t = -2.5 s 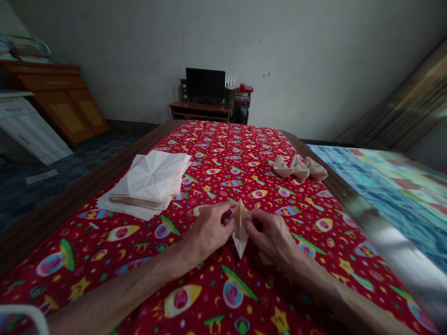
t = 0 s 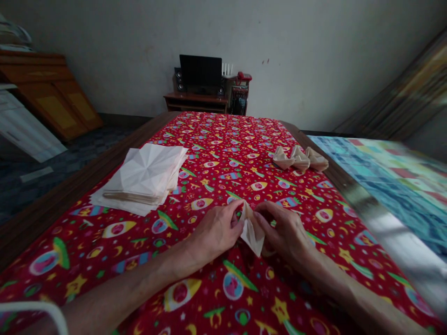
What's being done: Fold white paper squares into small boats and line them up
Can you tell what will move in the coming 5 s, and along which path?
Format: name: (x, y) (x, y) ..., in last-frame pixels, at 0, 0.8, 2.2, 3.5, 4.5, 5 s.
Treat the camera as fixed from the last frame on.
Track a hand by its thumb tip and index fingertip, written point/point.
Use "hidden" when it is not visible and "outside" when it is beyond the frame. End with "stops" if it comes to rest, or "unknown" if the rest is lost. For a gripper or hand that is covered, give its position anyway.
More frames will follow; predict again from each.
folded paper boat: (251, 229) (249, 228) (283, 151) stops
left hand: (242, 221)/(247, 204) (237, 217)/(246, 206) (230, 216)/(241, 212) (256, 188)/(267, 187) unknown
right hand: (257, 216)/(256, 219) (252, 225)/(250, 231) (295, 146)/(291, 149) (293, 147)/(291, 153) stops

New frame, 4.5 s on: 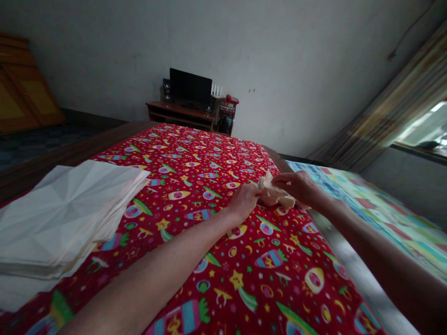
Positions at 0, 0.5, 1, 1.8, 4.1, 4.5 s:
right hand: (276, 182)/(272, 185) (275, 183)/(271, 185) (272, 185)/(271, 191) (273, 188)/(269, 190) (281, 182)/(279, 186) (235, 275)/(250, 289)

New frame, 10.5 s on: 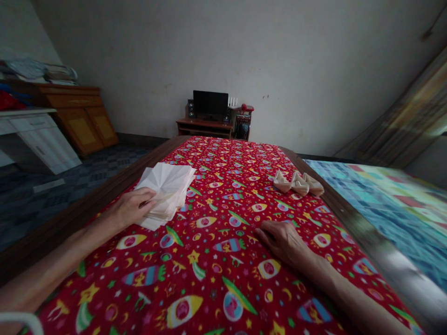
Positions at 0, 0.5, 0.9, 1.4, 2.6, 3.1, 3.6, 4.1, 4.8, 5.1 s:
creased white paper square: (163, 184) (181, 174) (231, 214) (235, 223) (237, 224) (236, 219) stops
left hand: (155, 199)/(158, 200) (176, 188)/(177, 190) (230, 244)/(230, 250) (208, 232)/(224, 224) (217, 239)/(221, 241) (217, 225)/(211, 236) (217, 220)/(211, 229) (216, 220)/(209, 223) (235, 243)/(248, 230) (238, 245)/(249, 231)
right hand: (257, 231)/(266, 241) (258, 231)/(266, 241) (256, 239)/(248, 224) (262, 242)/(249, 236) (263, 235)/(260, 242) (259, 228)/(268, 241) (260, 227)/(264, 233) stops

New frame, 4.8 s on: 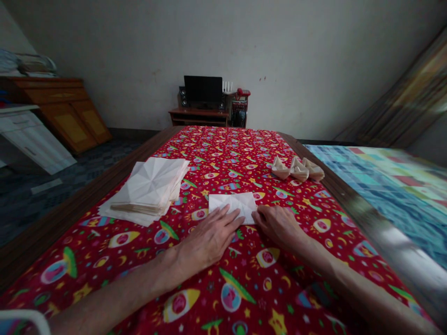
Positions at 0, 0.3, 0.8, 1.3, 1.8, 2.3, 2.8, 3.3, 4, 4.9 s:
left hand: (233, 234)/(246, 220) (236, 235)/(247, 221) (235, 236)/(246, 221) (235, 236)/(243, 223) (226, 240)/(236, 223) (231, 233)/(236, 217) (222, 213)/(225, 199) (215, 206)/(222, 200) (213, 215)/(228, 206) (220, 215)/(213, 224)
right hand: (256, 212)/(262, 221) (256, 213)/(262, 221) (256, 214)/(261, 221) (240, 250)/(233, 220) (255, 258)/(248, 226) (242, 228)/(238, 211) (247, 216)/(248, 199) (237, 227)/(231, 226) (250, 217)/(244, 217) (251, 218)/(252, 224)

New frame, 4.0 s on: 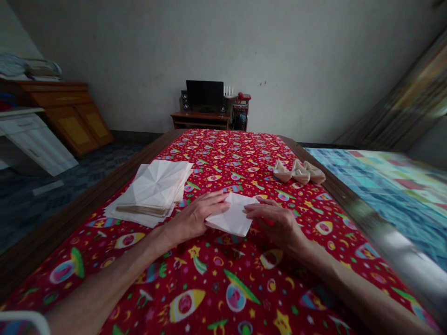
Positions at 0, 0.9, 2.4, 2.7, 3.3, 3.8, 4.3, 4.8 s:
left hand: (216, 217)/(231, 207) (224, 216)/(217, 226) (238, 238)/(246, 223) (236, 237)/(246, 222) (235, 237)/(245, 224) (232, 237)/(244, 224) (230, 229)/(239, 216) (220, 240)/(232, 228)
right hand: (253, 218)/(247, 218) (253, 219)/(255, 226) (250, 216)/(257, 225) (252, 216)/(257, 226) (251, 217)/(257, 224) (250, 241)/(240, 217) (245, 223)/(240, 205) (255, 250)/(245, 225)

